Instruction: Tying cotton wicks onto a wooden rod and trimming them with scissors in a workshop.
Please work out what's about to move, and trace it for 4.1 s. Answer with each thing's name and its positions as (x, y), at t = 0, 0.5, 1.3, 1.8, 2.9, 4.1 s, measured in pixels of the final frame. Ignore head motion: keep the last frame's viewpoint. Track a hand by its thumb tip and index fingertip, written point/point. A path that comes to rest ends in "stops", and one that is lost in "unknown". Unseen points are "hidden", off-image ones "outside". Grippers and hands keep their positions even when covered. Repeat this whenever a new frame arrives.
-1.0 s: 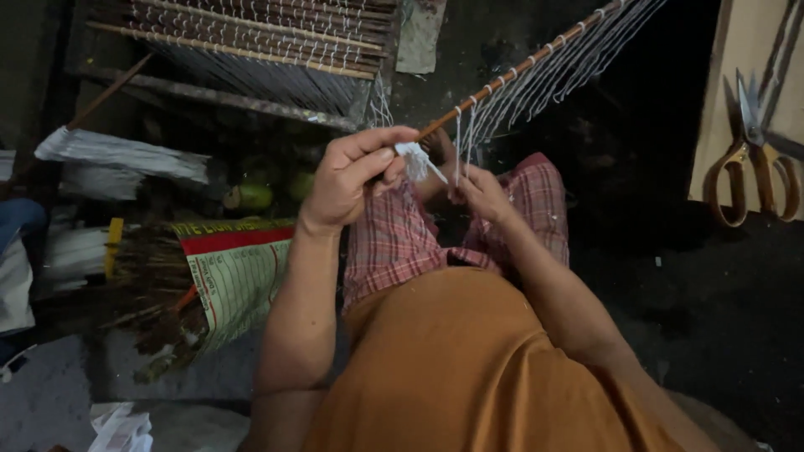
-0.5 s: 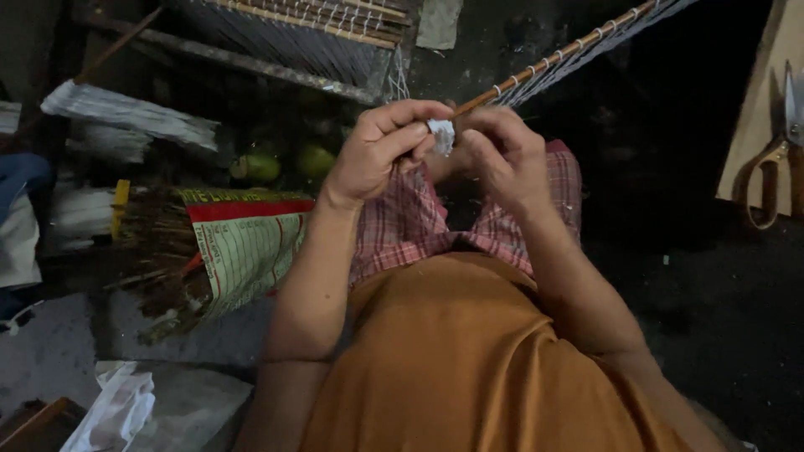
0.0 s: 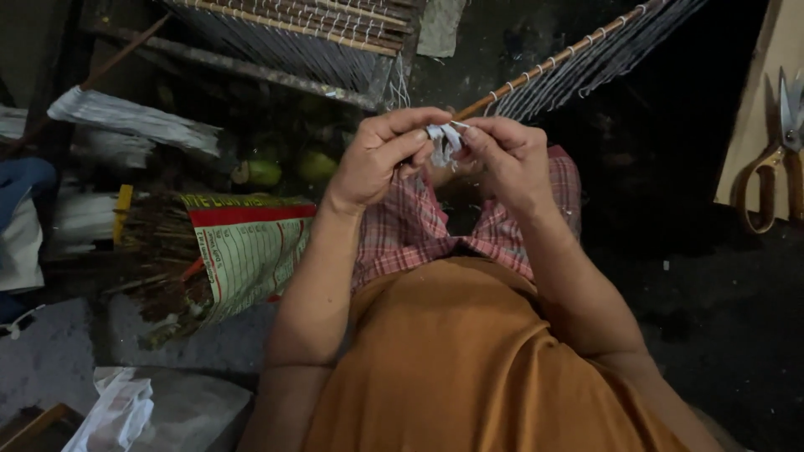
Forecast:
wooden rod with spaced hanging wicks: (550, 68) (549, 70) (547, 69) (545, 49) (473, 91) (421, 100)
left hand: (425, 134)/(444, 113) (425, 136)/(444, 117) (424, 137)/(441, 117) (410, 129)/(424, 112) (274, 169)/(293, 160) (261, 145)/(253, 141)
right hand: (464, 130)/(455, 126) (459, 137)/(456, 135) (470, 126)/(466, 126) (458, 158)/(456, 157) outside (630, 23)/(620, 5)

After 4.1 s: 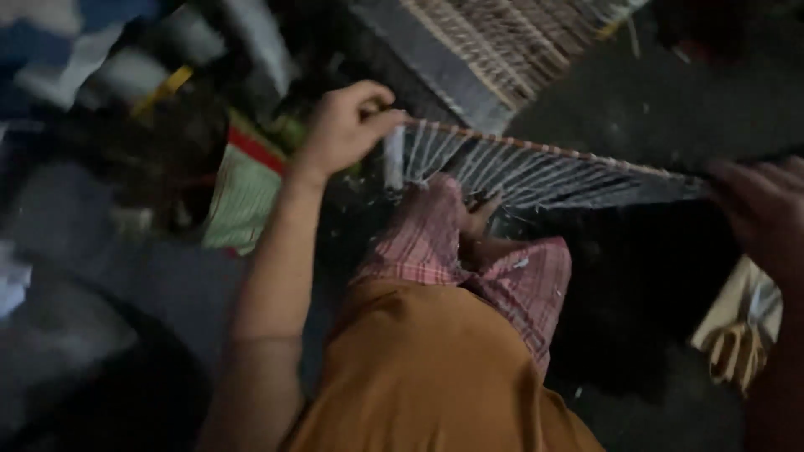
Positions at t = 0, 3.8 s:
wooden rod with thick white wick bundle: (258, 38) (258, 76)
left hand: (405, 116)/(393, 109) (295, 78)/(293, 76)

